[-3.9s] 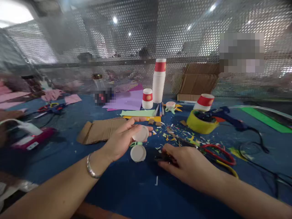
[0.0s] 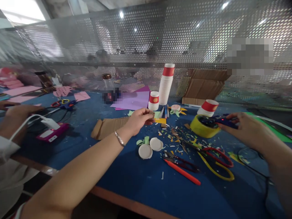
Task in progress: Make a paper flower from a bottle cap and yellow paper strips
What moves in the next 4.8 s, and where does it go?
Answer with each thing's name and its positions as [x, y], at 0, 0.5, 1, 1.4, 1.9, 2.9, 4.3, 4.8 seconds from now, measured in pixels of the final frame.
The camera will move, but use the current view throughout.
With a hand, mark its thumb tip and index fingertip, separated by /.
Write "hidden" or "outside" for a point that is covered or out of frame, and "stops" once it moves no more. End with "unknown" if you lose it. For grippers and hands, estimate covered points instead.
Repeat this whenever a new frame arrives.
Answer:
blue hot glue gun: [224, 122] [227, 118] [244, 108] [255, 100] [245, 106] [237, 111] [224, 120] [222, 119]
small brown cardboard piece: [151, 114] [153, 124] [150, 126] [151, 124] [153, 124] [145, 116] [154, 130] [154, 132]
left hand: [154, 115]/[154, 115] [153, 125]/[154, 123] [150, 122]/[151, 124] [156, 128]/[150, 119] [153, 123]/[154, 120] [145, 116]/[144, 114] [153, 127]/[154, 125] [153, 129]/[154, 127]
right hand: [221, 121]/[227, 120] [222, 122]/[230, 121] [238, 114]/[244, 113] [248, 107]/[253, 110] [230, 117]/[234, 118] [223, 122]/[228, 129] [224, 122]/[229, 125] [226, 121]/[229, 122]

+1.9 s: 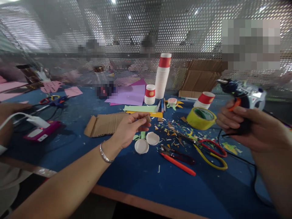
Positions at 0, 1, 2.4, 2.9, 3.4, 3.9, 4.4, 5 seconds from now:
blue hot glue gun: [244, 97] [233, 103] [218, 113] [217, 112] [217, 111] [221, 114] stops
small brown cardboard piece: [148, 119] [139, 112] [149, 125] [150, 127] [151, 129] [154, 128] stops
left hand: [148, 119]/[149, 115] [139, 111]/[138, 109] [148, 123]/[149, 121] [148, 124]/[149, 122] [150, 126]/[151, 124] [151, 126]/[152, 125] [146, 125]/[148, 124] [144, 123]/[146, 121]
right hand: [226, 109]/[230, 111] [218, 114]/[223, 121] [218, 115]/[223, 118] [221, 113]/[223, 115] [221, 113]/[226, 116] [211, 112]/[211, 113] unknown

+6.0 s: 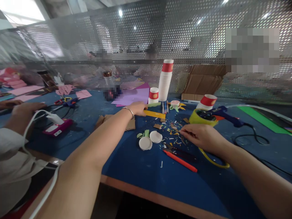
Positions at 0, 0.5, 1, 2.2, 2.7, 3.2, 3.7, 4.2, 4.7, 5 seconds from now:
yellow paper strip: [152, 114] [153, 114] [163, 125] [170, 189] [172, 179] [170, 176] [170, 175] [175, 178] [170, 177] [169, 178]
left hand: [144, 115]/[147, 111] [141, 116]/[144, 113] [148, 121]/[154, 123] [163, 189]/[167, 188] [163, 183]/[167, 187] [161, 181]/[162, 187] [160, 172]/[158, 179] [173, 183]/[171, 187] [158, 177]/[153, 180] [154, 174]/[147, 178]
right hand: [182, 131]/[182, 135] [182, 131]/[182, 136] [183, 132]/[185, 128] [200, 200]/[190, 190] [200, 191]/[188, 191] [191, 186]/[185, 189] [188, 179]/[187, 188] [185, 182]/[184, 193] [191, 184]/[190, 192] [195, 184]/[193, 192]

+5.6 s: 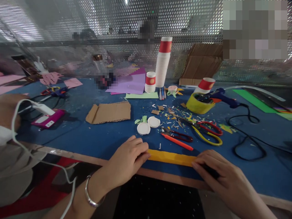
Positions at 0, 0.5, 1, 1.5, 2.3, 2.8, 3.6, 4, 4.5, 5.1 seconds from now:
left hand: [150, 152]/[143, 160] [155, 156]/[148, 161] [160, 159]/[149, 163] [144, 155]/[135, 161] [140, 152]/[154, 154] [142, 153]/[161, 162] [175, 185]/[182, 164] [172, 178]/[179, 165] [172, 177]/[181, 162] [173, 176]/[180, 162]
right hand: [195, 162]/[197, 171] [190, 164]/[189, 170] [181, 159]/[181, 169] [190, 160]/[192, 171] [192, 160]/[195, 171] [192, 160]/[195, 170] [192, 161]/[195, 169] [195, 165]/[193, 166] [199, 178]/[188, 167] [203, 182]/[194, 167]

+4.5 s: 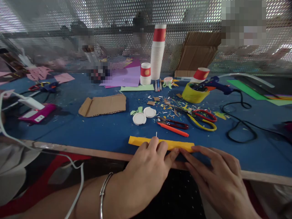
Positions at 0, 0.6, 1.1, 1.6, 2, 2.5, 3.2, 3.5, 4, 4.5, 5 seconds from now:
small dark thread snips: [174, 123] [174, 123] [174, 123] [174, 123] [174, 123] [174, 123] [174, 123] [174, 123] [174, 123] [168, 124] [163, 107]
yellow paper strip: [162, 144] [163, 144] [163, 144] [163, 144] [163, 145] [162, 145] [162, 145] [163, 145] [162, 146] [141, 76] [130, 84]
left hand: [167, 162]/[175, 148] [168, 161]/[174, 148] [169, 163]/[179, 148] [162, 162]/[172, 147] [131, 162]/[149, 143] [125, 166]/[142, 144] [125, 154]/[130, 147] [146, 144]/[148, 138] [148, 148]/[146, 145] [143, 78]/[145, 80] [133, 88]/[135, 87]
right hand: [193, 161]/[182, 152] [197, 165]/[188, 151] [197, 167]/[188, 151] [197, 167]/[190, 151] [196, 168]/[188, 150] [199, 166]/[190, 149] [204, 163]/[194, 149] [204, 161]/[195, 150] [197, 131]/[189, 129] [176, 122]/[173, 124] [162, 108]/[164, 110]

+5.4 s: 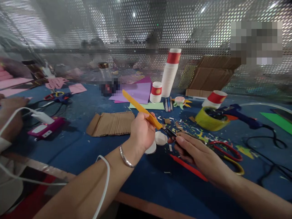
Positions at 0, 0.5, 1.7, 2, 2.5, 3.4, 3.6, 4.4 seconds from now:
small dark thread snips: [173, 135] [176, 137] [185, 136] [186, 137] [189, 138] [191, 138] [191, 137] [194, 136]
yellow paper strip: [143, 110] [146, 111] [155, 112] [157, 112] [160, 114] [164, 115] [162, 111] [167, 108]
left hand: [149, 115]/[147, 112] [153, 116]/[150, 112] [175, 129]/[164, 113] [175, 127]/[165, 113] [179, 131]/[169, 118] [185, 135]/[177, 118] [186, 133]/[175, 117] [185, 123]/[181, 124]
right hand: [175, 135]/[173, 147] [178, 136]/[175, 147] [191, 139]/[186, 150] [193, 138]/[188, 150] [195, 138]/[188, 149] [196, 139]/[190, 151] [197, 138]/[191, 149] [198, 135]/[193, 149]

